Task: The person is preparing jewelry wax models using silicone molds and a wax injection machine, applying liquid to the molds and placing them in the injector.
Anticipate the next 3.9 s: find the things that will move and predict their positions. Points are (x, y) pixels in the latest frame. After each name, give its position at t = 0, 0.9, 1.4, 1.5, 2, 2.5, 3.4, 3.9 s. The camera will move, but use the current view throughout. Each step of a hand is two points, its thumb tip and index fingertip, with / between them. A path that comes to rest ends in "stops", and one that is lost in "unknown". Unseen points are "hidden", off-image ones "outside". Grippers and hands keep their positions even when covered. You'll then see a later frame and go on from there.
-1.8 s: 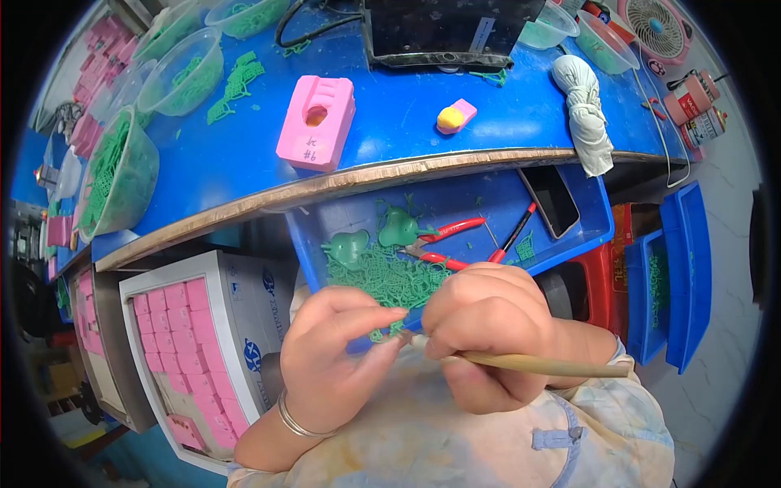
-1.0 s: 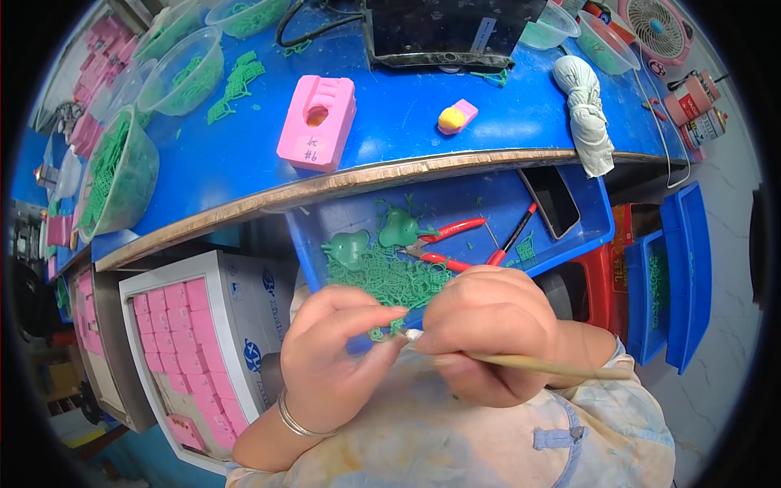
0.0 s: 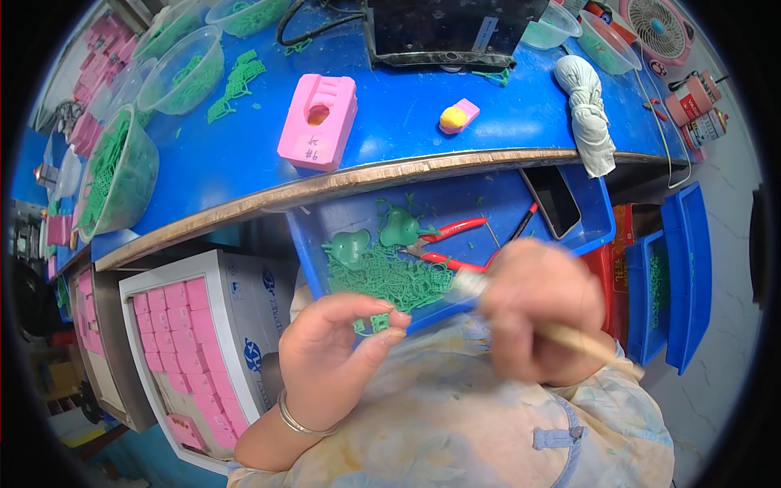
wooden-handled tool with white taped tip: (549, 328) (523, 72) stops
green wax ring model: (373, 323) (390, 326) (401, 309) (398, 309) (268, 233) hidden hidden hidden
pink silicone mold: (317, 121) (317, 121) (317, 121) (317, 121) (317, 121) (317, 121) (314, 246) (368, 335)
pink and yellow mold plug: (458, 117) (458, 117) (458, 117) (458, 117) (458, 117) (432, 128) (447, 309) (465, 365)
left hand: (395, 339)/(381, 308) (396, 330)/(395, 302) (369, 326)/(363, 308) (366, 325)/(363, 304) (239, 249)/(241, 249) (151, 63)/(143, 73) (281, 234)/(324, 174) (383, 343)/(384, 286)
right hand: (472, 314)/(485, 300) (415, 341)/(405, 308) (425, 313)/(413, 296) (422, 312)/(411, 296) (466, 173)/(469, 136) (452, 142)/(448, 115) (436, 302)/(435, 274) (460, 359)/(448, 332)

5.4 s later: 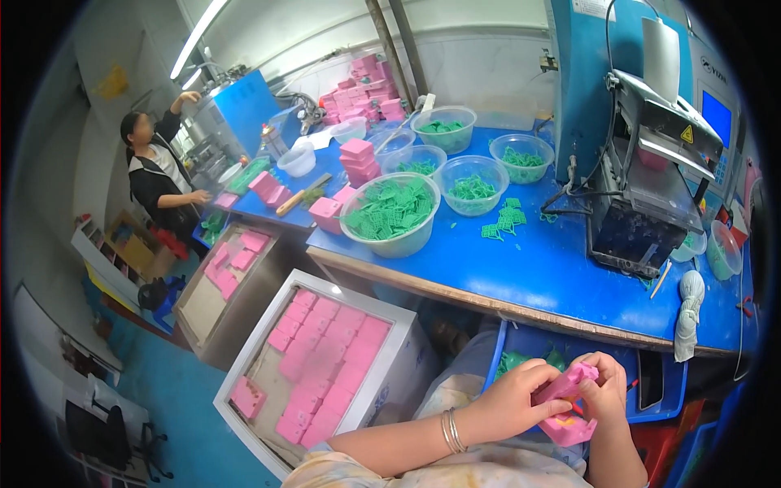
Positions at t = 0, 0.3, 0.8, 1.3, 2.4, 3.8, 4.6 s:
pink silicone mold: (566, 403) (562, 413) (565, 411) (573, 442) (556, 393) (580, 403) (490, 328)
clear plastic plate: (661, 189) (661, 189) (661, 189) (661, 189) (661, 189) hidden (650, 263)
pink silicone mold: (653, 160) (653, 160) (653, 160) (653, 160) (653, 160) (653, 160) (664, 217)
left hand: (566, 410)/(558, 391) (558, 408)/(558, 389) (560, 405)/(563, 383) (565, 449)/(604, 416) (563, 411)/(572, 368) (556, 431)/(585, 369) (511, 359)/(479, 281)
right hand: (583, 382)/(578, 376) (562, 403)/(573, 387) (559, 411)/(573, 391) (576, 441)/(579, 414) (572, 397)/(583, 379) (592, 373)/(569, 370) (677, 328)/(649, 297)

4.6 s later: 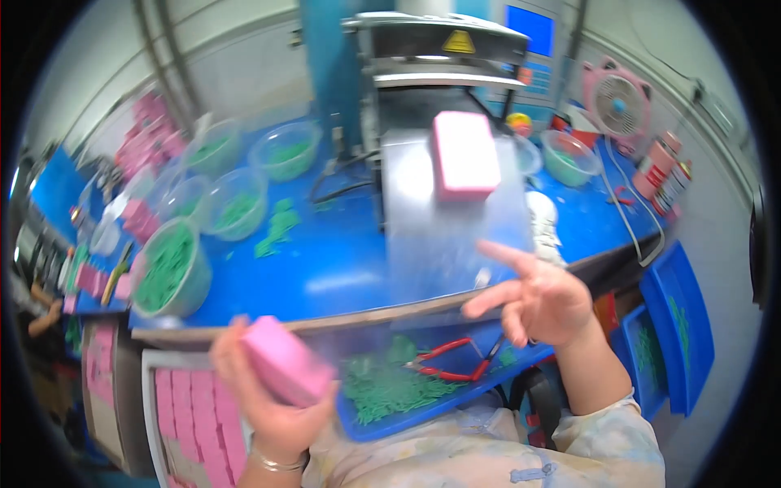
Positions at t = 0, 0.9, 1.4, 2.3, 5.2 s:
pink silicone mold: (287, 361) (403, 389) (417, 327) (444, 88) hidden
clear plastic plate: (456, 220) (405, 373) (422, 374) (450, 127) hidden
pink silicone mold: (465, 155) (363, 282) (363, 282) (365, 273) hidden
left hand: (332, 381)/(239, 326) (392, 408)/(405, 410) (343, 376)/(309, 328) (395, 289)/(348, 239) (171, 383)/(164, 369)
right hand: (534, 275)/(481, 249) (443, 428)/(414, 419) (488, 417)/(438, 389) (538, 143)/(510, 149) (532, 179)/(515, 184)

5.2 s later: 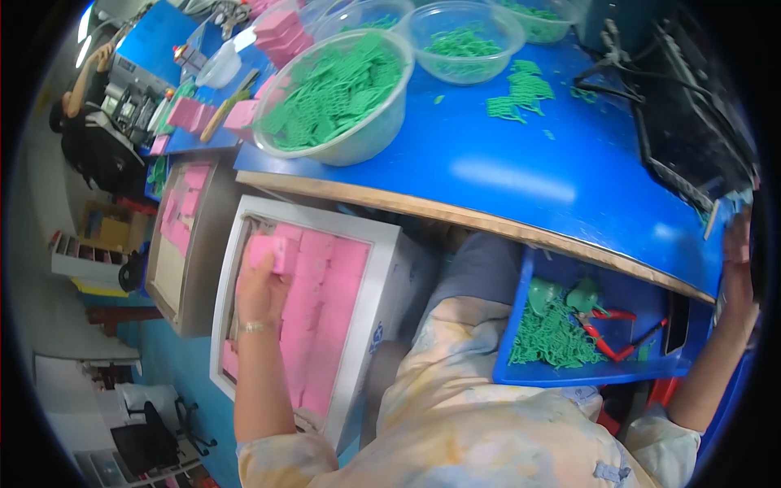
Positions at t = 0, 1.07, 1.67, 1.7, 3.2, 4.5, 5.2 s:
pink silicone mold: (272, 254) (562, 360) (575, 401) (580, 403) (584, 368) (557, 383) (573, 341)
left hand: (267, 253)/(261, 231) (564, 380)/(573, 315) (591, 415)/(612, 365) (597, 422)/(615, 365) (585, 378)/(609, 326) (529, 291)/(604, 327) (576, 366)/(582, 301)

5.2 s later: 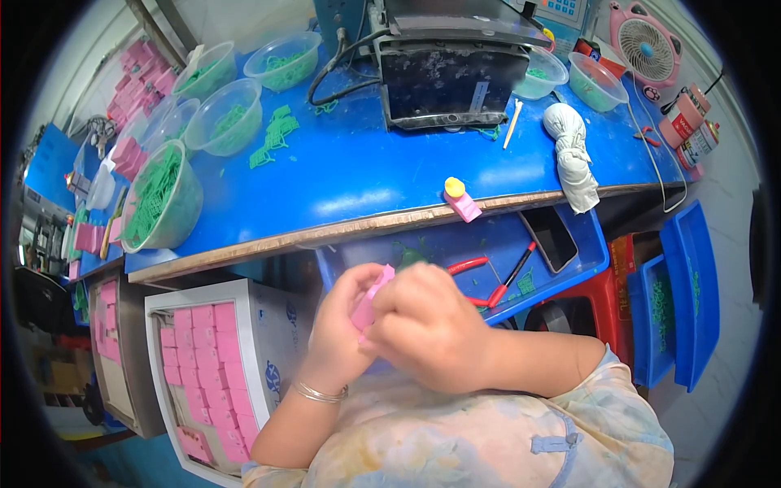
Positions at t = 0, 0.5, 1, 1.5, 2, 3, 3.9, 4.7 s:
wooden-handled tool with white taped tip: (512, 124) (512, 124) (512, 124) (512, 124) (512, 124) (509, 169) (473, 359) (454, 359)
pink silicone mold: (372, 303) (378, 323) (380, 301) (361, 299) (358, 323) (346, 311) (373, 350) (375, 353)
left hand: (405, 324)/(383, 269) (324, 279)/(362, 252) (326, 270)/(361, 234) (276, 309)/(324, 223) (284, 331)/(325, 235) (284, 286)/(324, 249) (291, 326)/(362, 259) (302, 341)/(364, 268)
right hand: (377, 349)/(379, 330) (393, 331)/(382, 314) (402, 308)/(392, 283) (422, 287)/(414, 253) (396, 350)/(391, 331) (514, 193)/(510, 182) (468, 390)/(477, 363) (434, 378)/(449, 346)

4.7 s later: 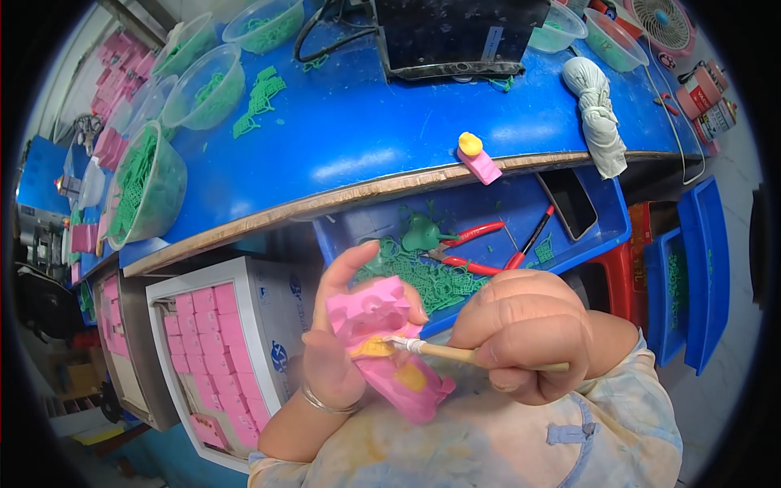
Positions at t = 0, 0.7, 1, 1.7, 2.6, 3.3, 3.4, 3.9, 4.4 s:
wooden-handled tool with white taped tip: (476, 356) (398, 365) (387, 355) (384, 350) (565, 168) (524, 114) stops
pink silicone mold: (383, 346) (363, 314) (340, 306) (338, 309) (345, 337) (361, 333) (357, 332) (364, 308) (364, 321)
white knotted cloth powder pouch: (596, 112) (596, 112) (596, 112) (596, 112) (596, 112) (594, 103) (595, 99) (515, 265) (605, 120)
left hand: (295, 343)/(366, 243) (298, 325)/(356, 240) (267, 308)/(323, 231) (271, 321)/(316, 238) (236, 324)/(312, 241) (269, 342)/(346, 257) (263, 339)/(341, 252) (272, 290)/(338, 221) (264, 316)/(340, 212)
right hand: (452, 376)/(472, 347) (417, 379)/(407, 373) (404, 375)/(386, 361) (403, 372)/(385, 356) (546, 146)/(547, 119) (589, 111)/(600, 84) (589, 107)/(598, 79) (521, 344)/(510, 287) (623, 142)/(620, 117)

